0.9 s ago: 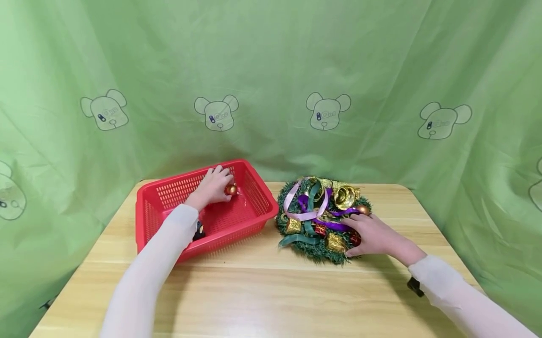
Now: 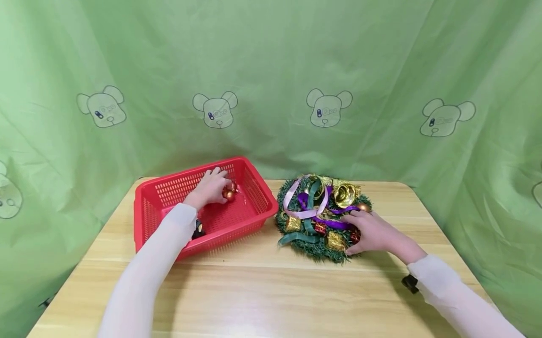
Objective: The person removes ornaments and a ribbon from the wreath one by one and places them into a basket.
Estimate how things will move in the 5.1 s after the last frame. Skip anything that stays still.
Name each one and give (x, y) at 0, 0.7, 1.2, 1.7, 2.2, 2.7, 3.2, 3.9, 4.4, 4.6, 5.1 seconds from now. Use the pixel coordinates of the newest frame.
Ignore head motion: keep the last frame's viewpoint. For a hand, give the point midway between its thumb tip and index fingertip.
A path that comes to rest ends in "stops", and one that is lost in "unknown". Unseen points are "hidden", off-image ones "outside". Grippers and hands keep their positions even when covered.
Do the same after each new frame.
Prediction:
gold ball ornament: (229, 195) (229, 196) (243, 194) stops
gold ball ornament: (362, 208) (362, 208) (362, 208) (362, 208) (362, 208) (362, 208) (361, 208) (360, 206) (362, 201) (363, 200) (359, 191)
left hand: (243, 194) (242, 196) (250, 182) (309, 168) (369, 194) (375, 201) (377, 204) (373, 207) (373, 202) (374, 201) (370, 192)

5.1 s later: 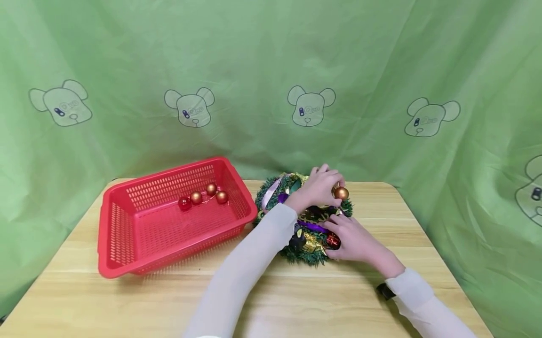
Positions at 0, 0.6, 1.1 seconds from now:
gold ball ornament: (341, 193) (329, 177) (292, 171)
left hand: (354, 194) (341, 181) (304, 174)

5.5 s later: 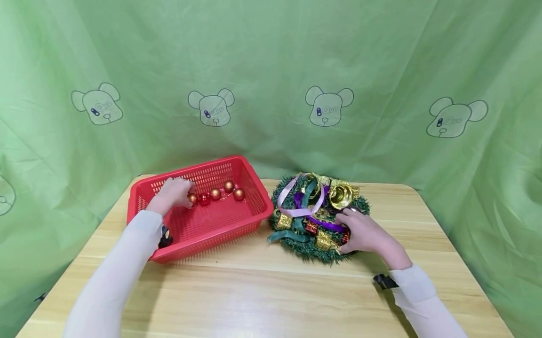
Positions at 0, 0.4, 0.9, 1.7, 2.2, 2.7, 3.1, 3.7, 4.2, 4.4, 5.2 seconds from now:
pink satin ribbon: (301, 212) (301, 212) (301, 212) (301, 212) (301, 212) (301, 212) (301, 212) (319, 202) (320, 203) (321, 201) (327, 189)
left hand: (206, 199) (207, 198) (210, 196) (231, 178) (280, 182) (326, 191) (335, 197) (323, 207) (323, 211) (325, 211) (340, 189)

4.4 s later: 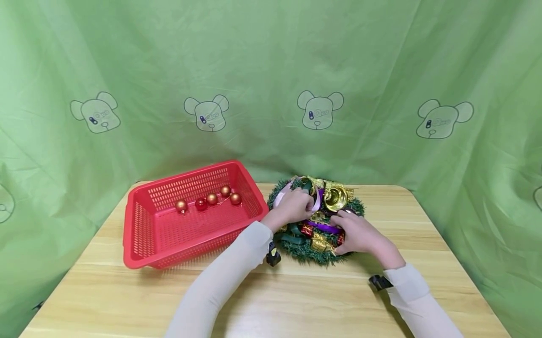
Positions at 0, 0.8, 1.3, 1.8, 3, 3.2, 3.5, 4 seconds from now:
pink satin ribbon: (317, 202) (322, 190) (301, 175) (281, 192) (307, 185) (313, 181) (331, 183) (342, 169)
left hand: (321, 211) (335, 189) (314, 168) (290, 167) (323, 177) (329, 176) (340, 184) (352, 170)

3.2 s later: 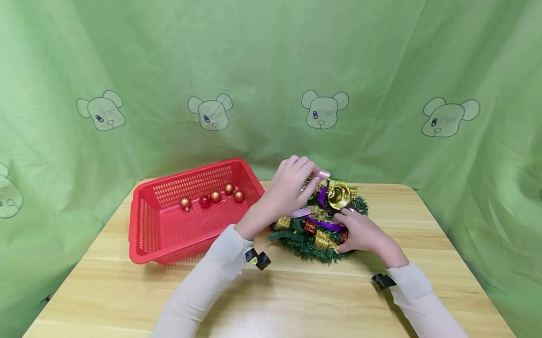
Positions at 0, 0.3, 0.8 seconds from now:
pink satin ribbon: (316, 181) (334, 183) (345, 170)
left hand: (333, 177) (343, 184) (355, 171)

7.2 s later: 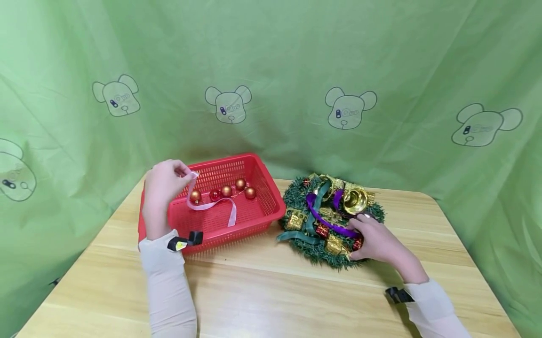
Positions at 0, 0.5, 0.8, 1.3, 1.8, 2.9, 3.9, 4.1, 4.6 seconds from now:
pink satin ribbon: (207, 206) (224, 198) (227, 198) (228, 206) stops
left hand: (207, 176) (243, 172) (248, 179) (247, 174) (247, 164) (327, 204) (331, 216) stops

